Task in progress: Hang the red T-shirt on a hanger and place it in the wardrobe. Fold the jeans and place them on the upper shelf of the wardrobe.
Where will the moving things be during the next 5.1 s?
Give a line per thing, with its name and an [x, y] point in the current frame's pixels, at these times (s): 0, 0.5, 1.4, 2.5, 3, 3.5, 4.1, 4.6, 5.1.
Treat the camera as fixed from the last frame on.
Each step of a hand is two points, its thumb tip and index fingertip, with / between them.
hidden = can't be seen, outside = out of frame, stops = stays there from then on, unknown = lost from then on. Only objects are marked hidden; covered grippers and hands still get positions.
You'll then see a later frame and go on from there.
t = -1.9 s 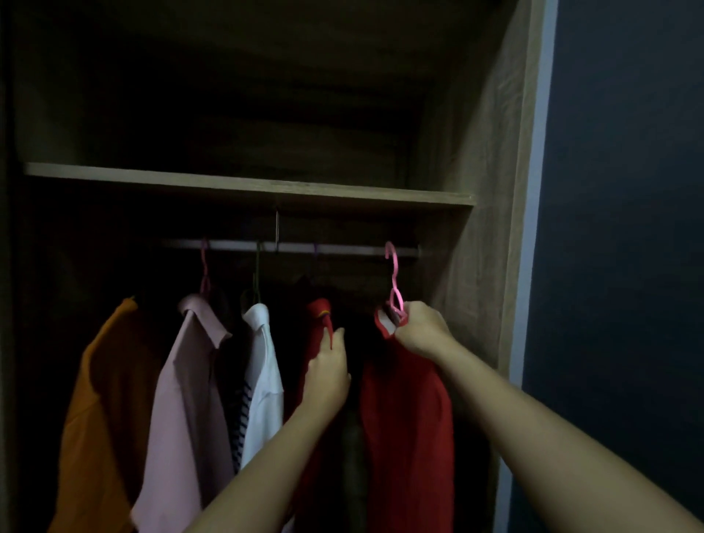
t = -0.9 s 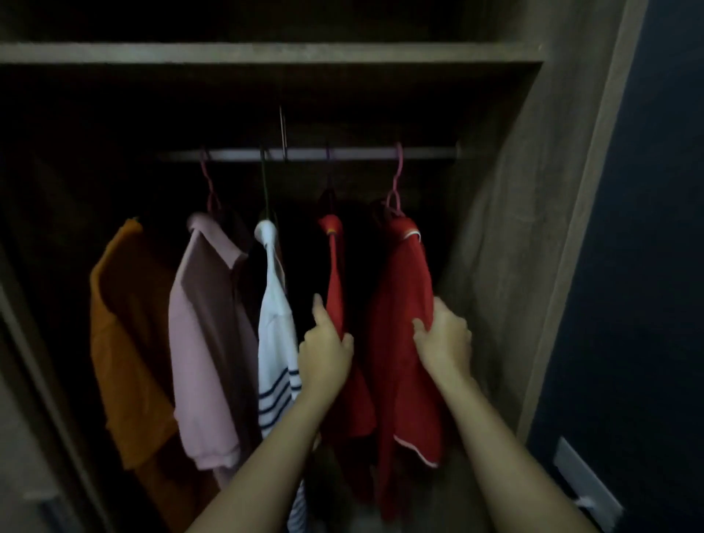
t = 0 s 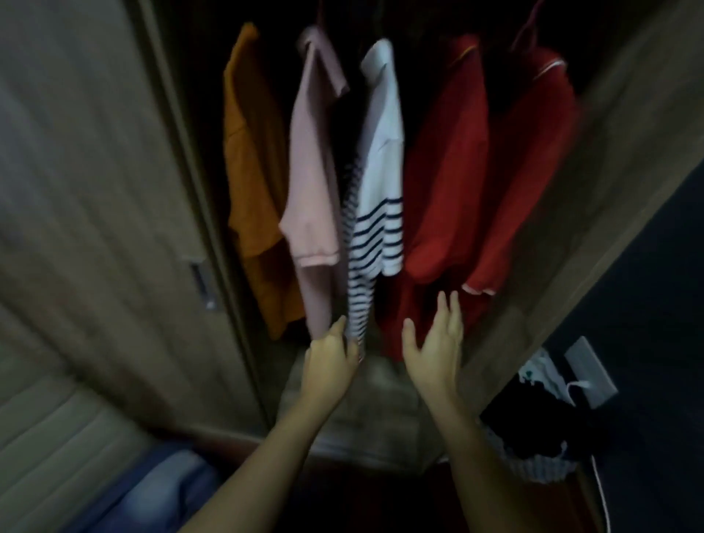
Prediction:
blue jeans: [154, 495] [154, 495] outside [8, 478] outside outside outside outside outside
left hand: [354, 334]/[347, 311] outside outside [22, 467]/outside unknown
right hand: [411, 318]/[441, 296] [98, 532]/[146, 483] outside [71, 306]/[75, 296] outside outside unknown

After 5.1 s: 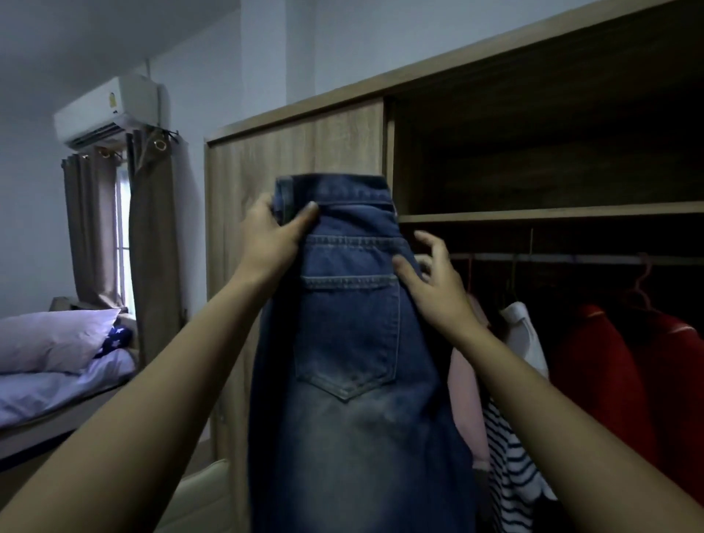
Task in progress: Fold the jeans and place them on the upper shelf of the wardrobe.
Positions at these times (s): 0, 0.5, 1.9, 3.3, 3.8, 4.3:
blue jeans: [352, 368] [333, 382] [347, 444] [289, 493] outside [301, 509]
left hand: [313, 201]/[298, 204] [300, 199]/[287, 189] [274, 317]/[276, 320] [194, 388]/[239, 403] [232, 465]/[223, 388] [228, 433]/[215, 399]
right hand: [393, 276]/[405, 253] [389, 385]/[388, 371] [434, 318]/[414, 320] [345, 372]/[349, 376] [361, 430]/[347, 431] [354, 378]/[333, 390]

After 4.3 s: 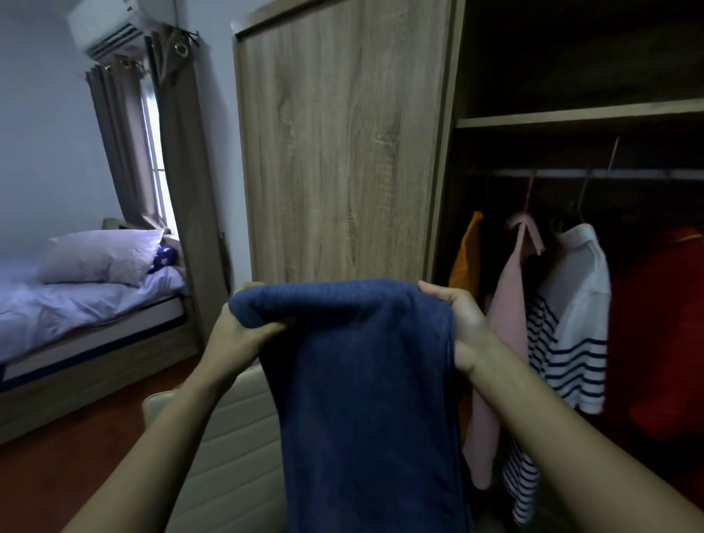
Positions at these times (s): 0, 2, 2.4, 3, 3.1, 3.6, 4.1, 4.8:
blue jeans: [363, 396] [342, 399] [355, 419] [374, 447] [375, 439] [375, 423] [374, 356] [400, 410]
left hand: [291, 327]/[274, 298] [245, 262]/[253, 277] unknown
right hand: [415, 284]/[392, 294] [410, 301]/[402, 307] unknown

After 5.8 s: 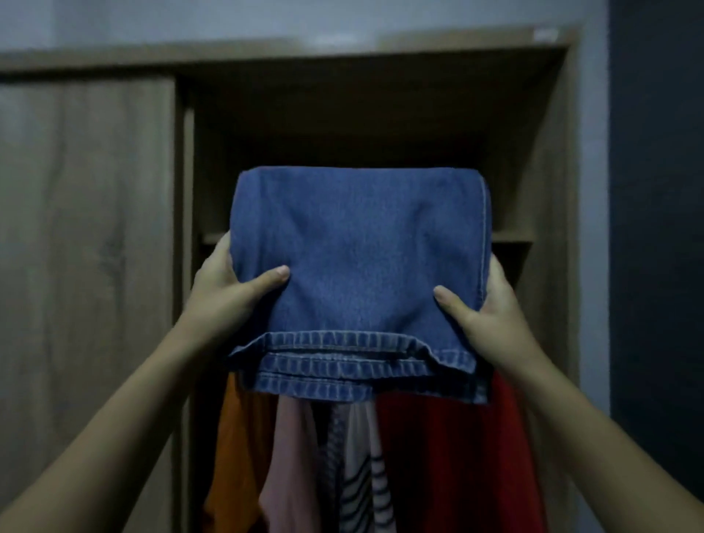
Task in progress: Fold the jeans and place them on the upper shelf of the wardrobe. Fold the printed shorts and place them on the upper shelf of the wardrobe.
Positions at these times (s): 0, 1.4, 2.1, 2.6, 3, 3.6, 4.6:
blue jeans: [361, 280] [437, 206] [444, 208] hidden hidden hidden hidden
left hand: [291, 267]/[260, 223] [389, 217]/[409, 188] [325, 294]/[315, 257] outside unknown
right hand: [433, 286]/[458, 238] [478, 207]/[454, 179] [360, 301]/[346, 247] outside outside outside outside

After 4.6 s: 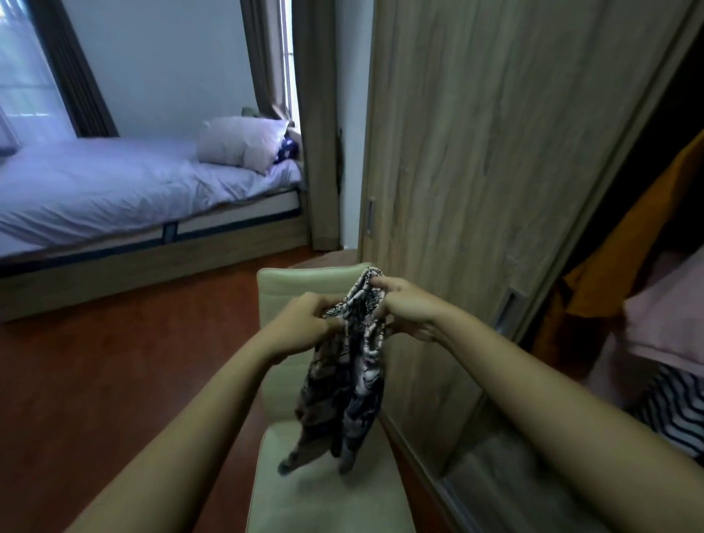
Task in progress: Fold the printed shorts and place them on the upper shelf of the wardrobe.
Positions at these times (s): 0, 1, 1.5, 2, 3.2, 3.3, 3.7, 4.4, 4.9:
elephant-print shorts: [343, 368] [342, 375] [302, 323] [286, 413] [319, 481] [320, 481] [318, 484] [316, 479] [318, 479]
left hand: [346, 324]/[364, 303] [349, 286]/[337, 268] [272, 212]/[248, 220] [196, 381]/[168, 400] [335, 483]/[321, 453] [334, 484]/[322, 457] [292, 469]/[269, 469] [301, 511]/[312, 485] [273, 459]/[267, 472]
right hand: [384, 315]/[361, 288] [383, 276]/[381, 265] [385, 361]/[379, 348] [384, 396]/[387, 400] [348, 483]/[363, 455] [347, 483]/[363, 455] [350, 487]/[363, 454] [373, 470]/[353, 483] [359, 471]/[364, 473]

